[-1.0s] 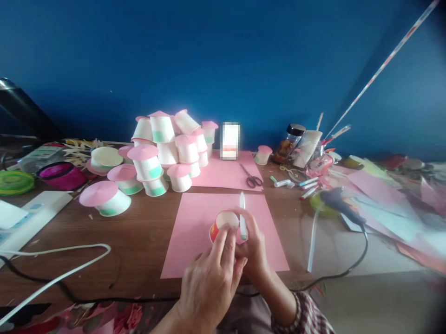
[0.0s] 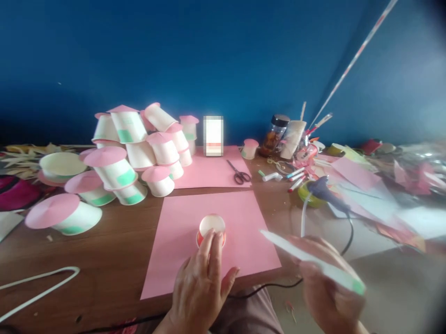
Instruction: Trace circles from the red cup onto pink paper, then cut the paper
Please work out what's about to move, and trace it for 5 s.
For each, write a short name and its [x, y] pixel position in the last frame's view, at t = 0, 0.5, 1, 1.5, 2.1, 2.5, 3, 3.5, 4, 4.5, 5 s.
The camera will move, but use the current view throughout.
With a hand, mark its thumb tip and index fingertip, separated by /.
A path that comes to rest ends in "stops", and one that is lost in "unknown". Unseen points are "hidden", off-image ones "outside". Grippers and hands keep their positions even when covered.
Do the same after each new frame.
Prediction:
red paper cup: [211, 231] [210, 234] [218, 235] [220, 237] [214, 241] [214, 241] [213, 241] [214, 239] [212, 234] [213, 235] [213, 237]
white pen with green end: [314, 262] [227, 167] [189, 204] [186, 209] [171, 223] [169, 224] [169, 225] [172, 215] [176, 211] [178, 214] [178, 215]
left hand: [229, 261]/[218, 233] [226, 260]/[222, 235] [228, 262]/[226, 241] [232, 265]/[227, 242] [222, 255]/[221, 239] [224, 254]/[222, 237] stops
right hand: [303, 257]/[294, 242] [220, 168]/[219, 172] [185, 204]/[189, 210] [182, 211]/[185, 216] [172, 226]/[180, 223] [173, 227]/[179, 220] [173, 227]/[178, 220] [172, 219]/[177, 218] [170, 209]/[180, 211] [176, 213]/[180, 216] [176, 215]/[180, 218]

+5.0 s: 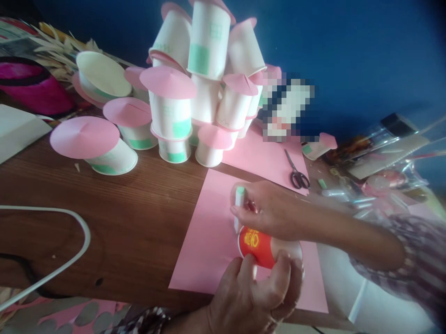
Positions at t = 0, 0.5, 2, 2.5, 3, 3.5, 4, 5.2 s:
white pen with green end: [238, 208] [241, 209] [256, 202] [271, 190] [430, 178] [286, 197] [267, 202] [267, 204]
left hand: [275, 276]/[294, 262] [278, 277]/[296, 262] [276, 281]/[285, 262] [274, 280]/[284, 262] [278, 280]/[292, 259] [271, 278]/[289, 263] [267, 269]/[291, 262] [274, 274]/[291, 263]
right hand: [238, 208]/[243, 215] [244, 212]/[246, 217] [259, 201]/[260, 206] [270, 192]/[267, 194] [430, 175]/[413, 174] [287, 196]/[284, 197] [266, 201]/[265, 204] [268, 205]/[265, 206]

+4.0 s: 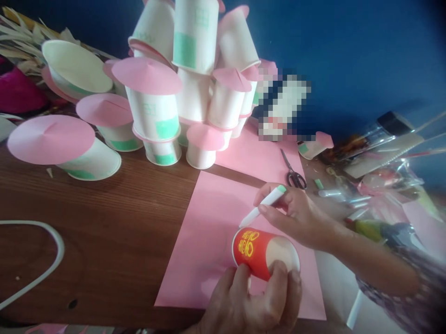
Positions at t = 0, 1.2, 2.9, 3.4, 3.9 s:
white pen with green end: [262, 207] [262, 208] [268, 205] [265, 207] [278, 209]
right hand: [261, 206]/[261, 209] [263, 210]/[260, 211] [262, 206]/[265, 209] [259, 209]/[264, 212] [279, 212]/[278, 214]

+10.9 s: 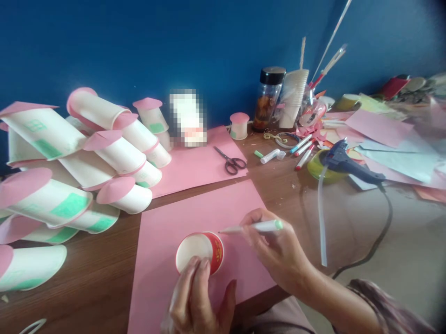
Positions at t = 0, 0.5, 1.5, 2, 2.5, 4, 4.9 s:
white pen with green end: [252, 227] [258, 220] [229, 206] [224, 207] [225, 211] [247, 233] [249, 246]
left hand: [224, 269]/[201, 259] [220, 274]/[200, 253] [205, 256]/[203, 255] [207, 255]/[204, 257] [208, 260]/[206, 258] [210, 261]/[203, 252] [212, 261]/[204, 252]
right hand: [244, 226]/[243, 234] [253, 219]/[252, 218] [227, 209]/[224, 211] [222, 209]/[221, 212] [222, 212]/[222, 215] [244, 235]/[240, 236] [244, 248]/[242, 247]

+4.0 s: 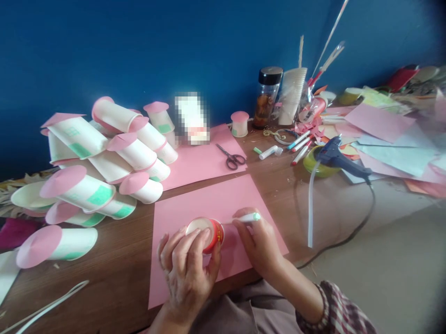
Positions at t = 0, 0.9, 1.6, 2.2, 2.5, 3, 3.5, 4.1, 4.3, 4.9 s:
red paper cup: [206, 235] [205, 235] [205, 239] [209, 250] [207, 249] [203, 252] [201, 249] [199, 247] [207, 244] [206, 254]
white pen with green end: [242, 219] [244, 229] [260, 229] [217, 311] [225, 328] outside [308, 257] [148, 248] [152, 255] [161, 262]
left hand: [212, 241]/[206, 232] [214, 241]/[207, 232] [207, 255]/[210, 233] [192, 252]/[212, 239] [189, 254]/[211, 238] [193, 250]/[213, 240] [215, 269]/[206, 247] [215, 265]/[215, 238] [219, 261]/[226, 238] [217, 270]/[220, 246]
right hand: [240, 220]/[237, 221] [240, 231]/[238, 229] [257, 225]/[258, 229] [216, 311]/[204, 300] outside/[212, 323] [209, 331]/[195, 320] [304, 248]/[281, 257] [142, 260]/[158, 256] [151, 270]/[162, 262] [165, 266]/[170, 266]

